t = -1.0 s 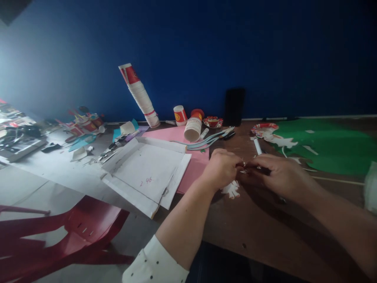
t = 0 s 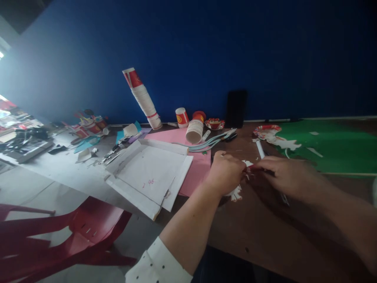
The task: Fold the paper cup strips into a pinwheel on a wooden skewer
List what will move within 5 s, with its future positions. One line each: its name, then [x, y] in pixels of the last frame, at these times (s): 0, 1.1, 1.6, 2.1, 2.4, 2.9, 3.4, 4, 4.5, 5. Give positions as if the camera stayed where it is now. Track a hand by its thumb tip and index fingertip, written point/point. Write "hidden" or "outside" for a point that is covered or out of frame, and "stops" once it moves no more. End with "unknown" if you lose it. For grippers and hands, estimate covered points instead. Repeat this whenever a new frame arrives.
red and white paper cup cut into strips: [246, 167] [245, 162] [258, 146] [275, 137] [287, 130] [260, 151] [256, 152] stops
wooden skewer: hidden [331, 185] [331, 190] [304, 187] [288, 186] [269, 197] [268, 199] stops
left hand: [244, 173]/[240, 174] [229, 163]/[235, 166] [234, 154]/[240, 155] [222, 144]/[218, 134] [252, 149]/[241, 145] [256, 154]/[241, 149] [252, 155]/[241, 151] [242, 150]/[241, 148] [249, 148]/[246, 148] [244, 146]/[244, 146]

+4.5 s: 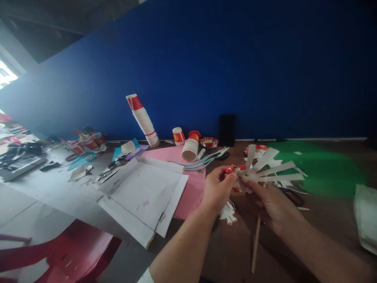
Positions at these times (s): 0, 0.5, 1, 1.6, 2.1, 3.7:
red and white paper cup cut into strips: [244, 175] [244, 175] [244, 176] [244, 176] [243, 176] [230, 179]
left hand: [239, 170]/[237, 169] [234, 168]/[235, 167] [229, 168]/[231, 168] [230, 170]/[230, 174] [232, 170]/[234, 171] [223, 170]/[221, 172]

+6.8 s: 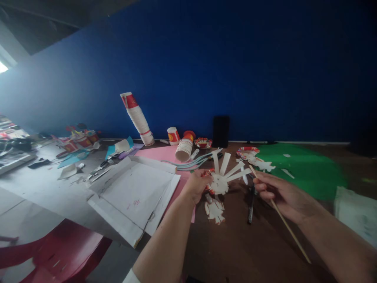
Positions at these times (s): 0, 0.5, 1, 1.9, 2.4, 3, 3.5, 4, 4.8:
red and white paper cup cut into strips: [219, 182] [214, 179] [217, 180] [219, 183] [231, 179] [210, 180] [210, 180] [209, 179] hidden
wooden skewer: [279, 212] [275, 211] [274, 220] [277, 224] [277, 224] [284, 226] [282, 225] [281, 224] hidden
left hand: [217, 177]/[214, 173] [212, 174]/[209, 171] [215, 175]/[211, 171] [214, 177]/[209, 172] [224, 164]/[228, 164] [241, 174]/[250, 172] [237, 175]/[246, 175] [234, 176]/[247, 176] [236, 178]/[247, 178]
right hand: [254, 176]/[256, 173] [255, 174]/[255, 174] [246, 181]/[245, 173] [244, 182]/[244, 175] [243, 182]/[241, 173] [244, 183]/[242, 176] [245, 183]/[241, 176] [246, 180]/[242, 177] unknown

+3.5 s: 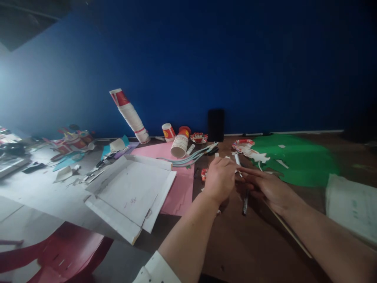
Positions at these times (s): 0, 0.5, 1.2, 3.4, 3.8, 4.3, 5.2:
red and white paper cup cut into strips: [206, 175] [205, 174] hidden [225, 193] stops
wooden skewer: [275, 214] [275, 213] hidden hidden [289, 187] [286, 187] [283, 189]

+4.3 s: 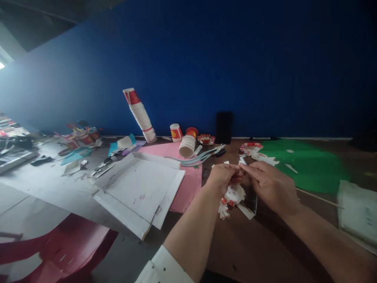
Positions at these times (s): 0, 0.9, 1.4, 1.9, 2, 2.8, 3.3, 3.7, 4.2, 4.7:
red and white paper cup cut into strips: [234, 193] [235, 192] [233, 180] stops
wooden skewer: [298, 189] [295, 192] [284, 175] [284, 171] [282, 171] [285, 171] [286, 174] [286, 177] [287, 174] [287, 171]
left hand: [240, 167]/[241, 169] [239, 167]/[243, 170] [236, 156]/[239, 158] [241, 153]/[239, 156] [240, 153]/[239, 156] [242, 155]/[240, 158] [238, 155]/[239, 157] [239, 156]/[241, 158] [243, 161]/[243, 160] [241, 157]/[241, 159]
right hand: [250, 170]/[240, 164] [247, 168]/[240, 167] [242, 157]/[237, 156] [244, 154]/[237, 153] [244, 155]/[237, 153] [245, 157]/[239, 156] stops

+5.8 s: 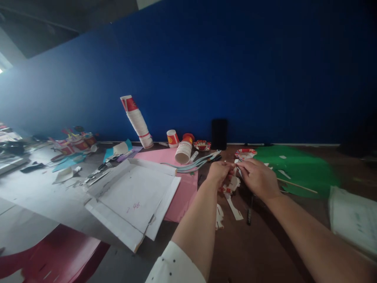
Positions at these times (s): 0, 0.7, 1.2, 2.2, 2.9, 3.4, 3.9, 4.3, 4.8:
wooden skewer: [279, 180] [279, 187] [277, 182] [275, 182] [279, 189] [278, 183] [280, 185] [281, 183] [282, 193]

